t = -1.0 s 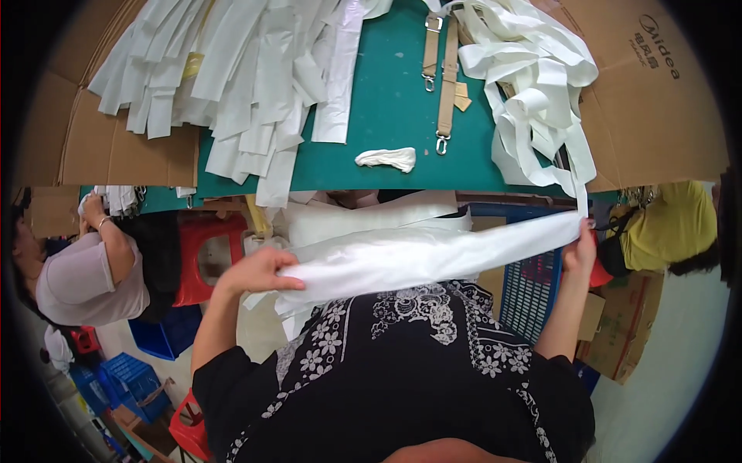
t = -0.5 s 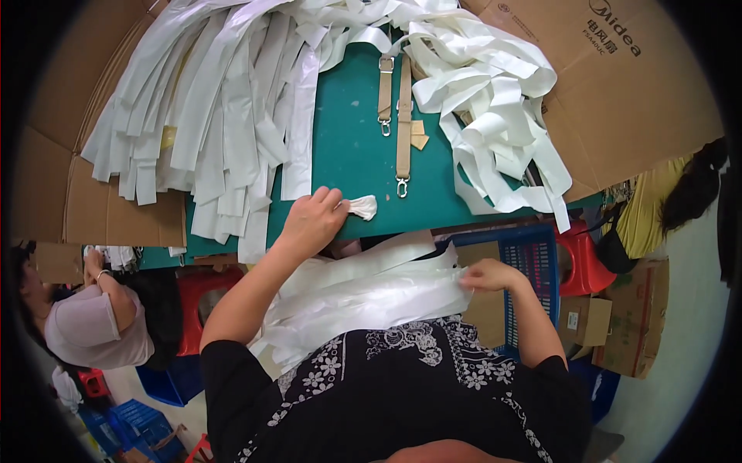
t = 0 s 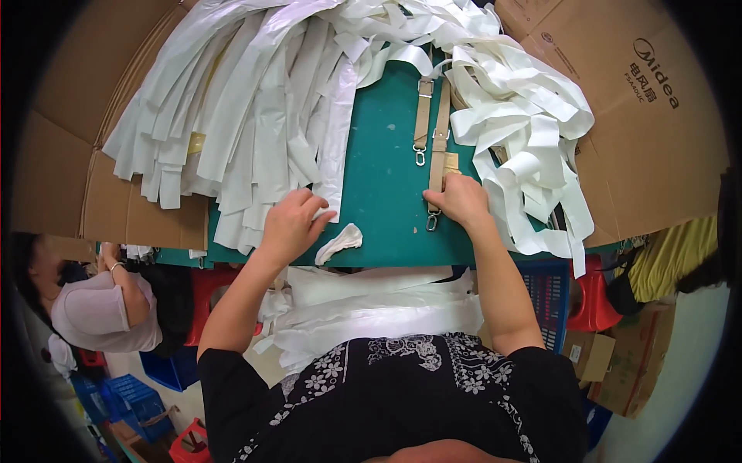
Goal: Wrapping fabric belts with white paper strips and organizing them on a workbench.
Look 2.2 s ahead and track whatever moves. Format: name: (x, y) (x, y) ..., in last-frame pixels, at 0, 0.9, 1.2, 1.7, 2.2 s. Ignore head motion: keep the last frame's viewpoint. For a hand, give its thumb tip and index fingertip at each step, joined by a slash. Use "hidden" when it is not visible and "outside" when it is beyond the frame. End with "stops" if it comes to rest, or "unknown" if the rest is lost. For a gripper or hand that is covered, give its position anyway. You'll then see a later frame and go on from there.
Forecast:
beige fabric belt with metal clasps: (439, 156) (458, 166) (447, 191) (434, 176) (454, 159)
short white paper strip: hidden (436, 267) (412, 230) (331, 259) (382, 261)
left hand: (335, 218)/(324, 212) (410, 273)/(407, 274) (367, 254)/(363, 251) (434, 279)/(430, 245) (381, 236)/(385, 219)
right hand: (427, 191)/(448, 193) (457, 187)/(450, 198) (451, 213)/(436, 226) (405, 207)/(397, 216) (458, 171)/(441, 184)

